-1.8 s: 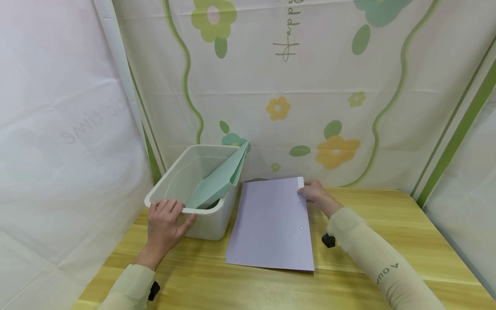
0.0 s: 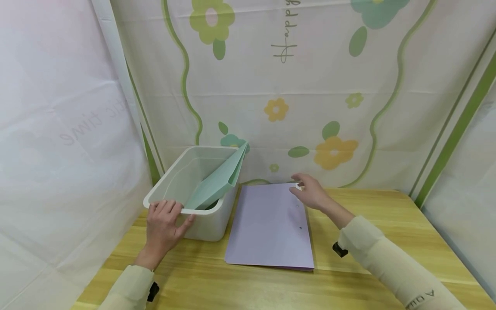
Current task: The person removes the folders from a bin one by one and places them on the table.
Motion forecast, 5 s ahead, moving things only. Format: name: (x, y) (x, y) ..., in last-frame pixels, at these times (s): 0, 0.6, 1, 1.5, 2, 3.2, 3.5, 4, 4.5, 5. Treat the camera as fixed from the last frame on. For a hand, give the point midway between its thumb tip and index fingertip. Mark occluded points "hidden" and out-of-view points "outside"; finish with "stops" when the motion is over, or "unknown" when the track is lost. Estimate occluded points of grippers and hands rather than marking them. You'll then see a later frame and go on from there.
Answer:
right hand: (292, 183) (286, 184) (281, 185) (273, 185) (264, 186) (244, 184) (239, 184) (232, 184) (226, 181) (217, 173)

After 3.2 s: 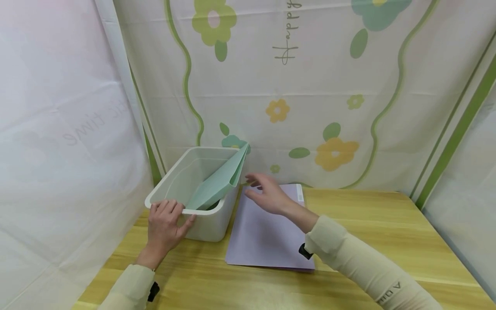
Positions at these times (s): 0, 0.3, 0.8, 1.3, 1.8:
right hand: (245, 185) (241, 185) (233, 184) (227, 181) (219, 173)

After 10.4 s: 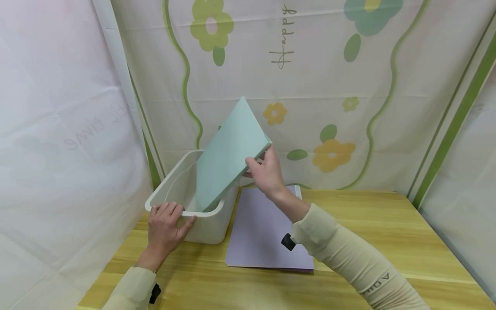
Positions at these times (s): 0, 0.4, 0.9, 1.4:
right hand: (250, 148) (251, 149) (256, 146) (264, 144)

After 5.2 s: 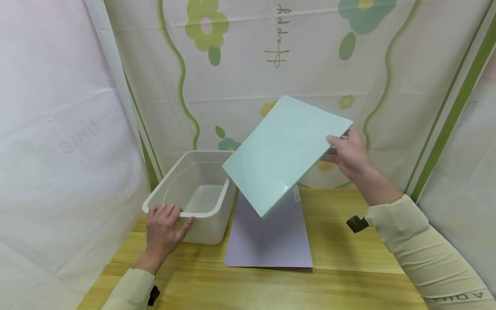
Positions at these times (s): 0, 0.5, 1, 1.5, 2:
mint green folder: (284, 152) (290, 155) (294, 159) (300, 172) (307, 181)
right hand: (328, 133) (335, 132) (339, 130) (343, 134) (349, 141)

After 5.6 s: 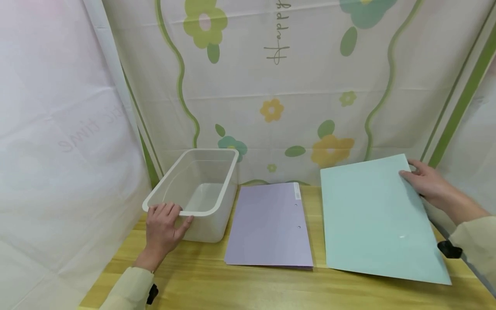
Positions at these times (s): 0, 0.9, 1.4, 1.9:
right hand: (408, 166) (397, 179) (397, 183) unknown

